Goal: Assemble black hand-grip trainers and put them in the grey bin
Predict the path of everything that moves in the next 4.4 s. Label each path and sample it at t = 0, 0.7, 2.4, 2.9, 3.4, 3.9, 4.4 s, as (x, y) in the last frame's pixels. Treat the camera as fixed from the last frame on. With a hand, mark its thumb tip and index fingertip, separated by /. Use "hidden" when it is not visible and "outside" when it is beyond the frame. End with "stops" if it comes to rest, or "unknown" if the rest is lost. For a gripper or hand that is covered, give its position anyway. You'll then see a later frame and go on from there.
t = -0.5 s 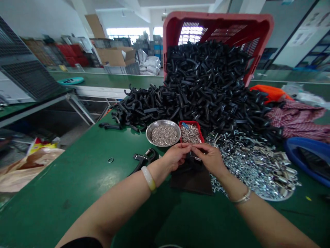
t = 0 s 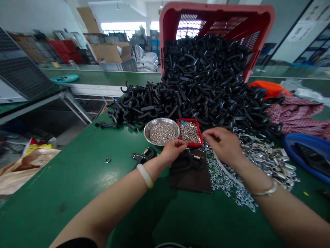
wooden-handled hammer: outside outside outside outside (284, 189) (245, 164) hidden
black hand-grip trainer: (187, 162) (185, 162) (192, 162) stops
left hand: (187, 145)/(188, 144) (183, 152)/(183, 151) (189, 160)/(191, 158) (192, 166)/(194, 161) (191, 173)/(194, 160) (187, 170)/(193, 159) (188, 170)/(194, 160)
right hand: (208, 133)/(206, 133) (195, 159)/(192, 158) (197, 170)/(193, 162) (273, 193)/(281, 181) unknown

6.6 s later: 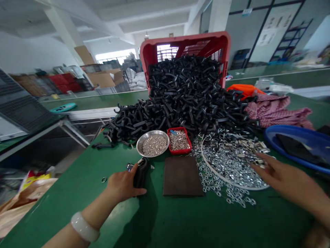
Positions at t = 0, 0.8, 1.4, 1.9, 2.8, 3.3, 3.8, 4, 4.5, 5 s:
black plastic grip handle with metal fitting: hidden (196, 149) (187, 161) (188, 165) (202, 158) (225, 160) (213, 155) (206, 157) (193, 156) (188, 158)
small silver spring fitting: hidden hidden hidden hidden (250, 144) (250, 152) (245, 149) (237, 146) (208, 157) (200, 155)
left hand: (144, 187)/(137, 163) (204, 159)/(204, 155) (189, 151)/(196, 156) (195, 157)/(197, 161) (213, 162)/(210, 161) (224, 163)/(223, 162) (223, 152)/(221, 153) (218, 154)/(216, 153) (202, 154)/(202, 152) (198, 159)/(197, 155)
right hand: (251, 165)/(250, 152) (195, 151)/(191, 147) (230, 140)/(230, 139) (240, 139)/(237, 138) (248, 145)/(250, 149) (246, 147)/(252, 153) (242, 140)/(241, 149) (235, 138)/(234, 147) (209, 153)/(208, 153) (201, 152)/(202, 153)

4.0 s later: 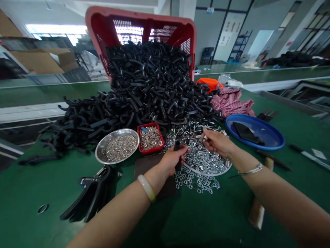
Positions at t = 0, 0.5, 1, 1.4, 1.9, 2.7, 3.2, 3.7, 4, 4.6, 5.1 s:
black plastic grip handle with metal fitting: (177, 152) (164, 153) (159, 157) (158, 159) (157, 169) (152, 171) (153, 167) (154, 166) (154, 167) (153, 169) (152, 171)
small silver spring fitting: (204, 138) (178, 153) (170, 152) (169, 154) (166, 152) hidden hidden hidden hidden hidden hidden
left hand: (188, 147)/(186, 147) (173, 150)/(173, 148) (169, 156)/(168, 152) (169, 159)/(167, 153) (167, 164)/(167, 160) (158, 163)/(163, 159) (155, 155)/(159, 156) (157, 154)/(159, 157) (157, 153)/(158, 159) (159, 153)/(160, 155) (155, 152)/(157, 157)
right hand: (202, 129)/(202, 138) (178, 149)/(178, 148) (171, 149)/(173, 149) (170, 151)/(172, 151) (166, 154)/(163, 152) (172, 145)/(172, 145) (172, 151)/(173, 154) (163, 149)/(163, 150) (161, 155)/(158, 149) (168, 142)/(164, 141) (179, 127)/(181, 123)

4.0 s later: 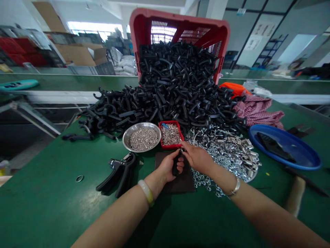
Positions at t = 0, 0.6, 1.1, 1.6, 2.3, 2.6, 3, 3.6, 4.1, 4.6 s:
black plastic grip handle with metal fitting: (176, 163) (176, 164) (175, 166) (173, 163) (173, 159) (176, 156) (175, 155) (172, 164) (173, 165) (174, 166)
small silver spring fitting: hidden hidden hidden (175, 147) (165, 145) hidden hidden hidden hidden hidden
left hand: (180, 150)/(181, 156) (183, 150)/(182, 152) (179, 149)/(180, 154) (171, 144)/(178, 153) (164, 144)/(178, 157) (179, 148)/(180, 153) (180, 147)/(178, 150) (177, 148)/(175, 154) (177, 149)/(176, 154) (180, 150)/(179, 155)
right hand: (184, 153)/(181, 147) (192, 142)/(187, 140) (200, 129)/(202, 126) (179, 151)/(178, 144) (180, 168)/(175, 164) (184, 151)/(184, 159) (186, 145)/(189, 164) (182, 148)/(185, 164) (182, 150)/(182, 160) (184, 152)/(185, 159)

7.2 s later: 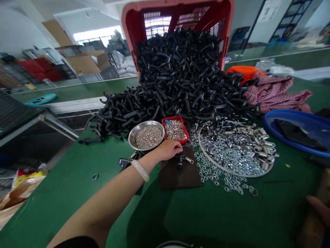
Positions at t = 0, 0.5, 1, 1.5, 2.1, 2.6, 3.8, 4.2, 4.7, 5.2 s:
wooden-handled hammer: hidden hidden (260, 168) (213, 152) hidden hidden hidden (306, 187) stops
black plastic grip handle with metal fitting: (176, 161) (177, 162) (176, 160) (176, 159) (176, 157) (195, 145) (175, 154) (181, 163) (184, 159) (184, 161)
black hooked plastic grip handle: hidden hidden hidden hidden hidden hidden (162, 141) (169, 145) (175, 152) (177, 156)
small silver spring fitting: (189, 160) (189, 160) (189, 160) (189, 160) (185, 152) hidden (185, 136) (194, 143) (189, 148) (189, 150)
left hand: (182, 150)/(183, 151) (184, 151)/(183, 154) (183, 169)/(179, 148) (182, 170)/(176, 153) (185, 166)/(176, 150) (208, 166)/(193, 140) (166, 129)/(170, 133) (175, 135)/(177, 138) (176, 140)/(178, 151) (177, 142)/(180, 158)

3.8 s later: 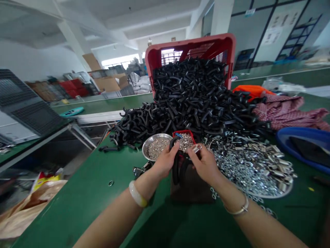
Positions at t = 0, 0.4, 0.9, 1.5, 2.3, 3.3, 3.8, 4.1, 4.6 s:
black plastic grip handle with metal fitting: (187, 165) (193, 175) (195, 171) (195, 173) (193, 174) (189, 176) stops
black hooked plastic grip handle: (174, 153) (181, 157) (186, 164) (188, 168) (189, 161) (186, 165) (186, 165) (190, 166) (192, 166)
small silver spring fitting: (196, 149) (205, 156) (199, 161) (200, 163) hidden (198, 172) stops
left hand: (180, 142)/(181, 146) (187, 148)/(188, 151) (188, 152)/(190, 163) (189, 154)/(192, 169) (201, 188)/(189, 155) (183, 148)/(182, 147) (181, 146)/(181, 147) (188, 165)/(187, 166) (190, 166)/(187, 165)
right hand: (189, 150)/(190, 152) (197, 157)/(198, 158) (191, 162)/(190, 165) (193, 164)/(191, 164) (193, 161)/(187, 165) (188, 141)/(188, 145) (201, 164)/(200, 163) (202, 166)/(203, 168) (201, 169)/(200, 169)

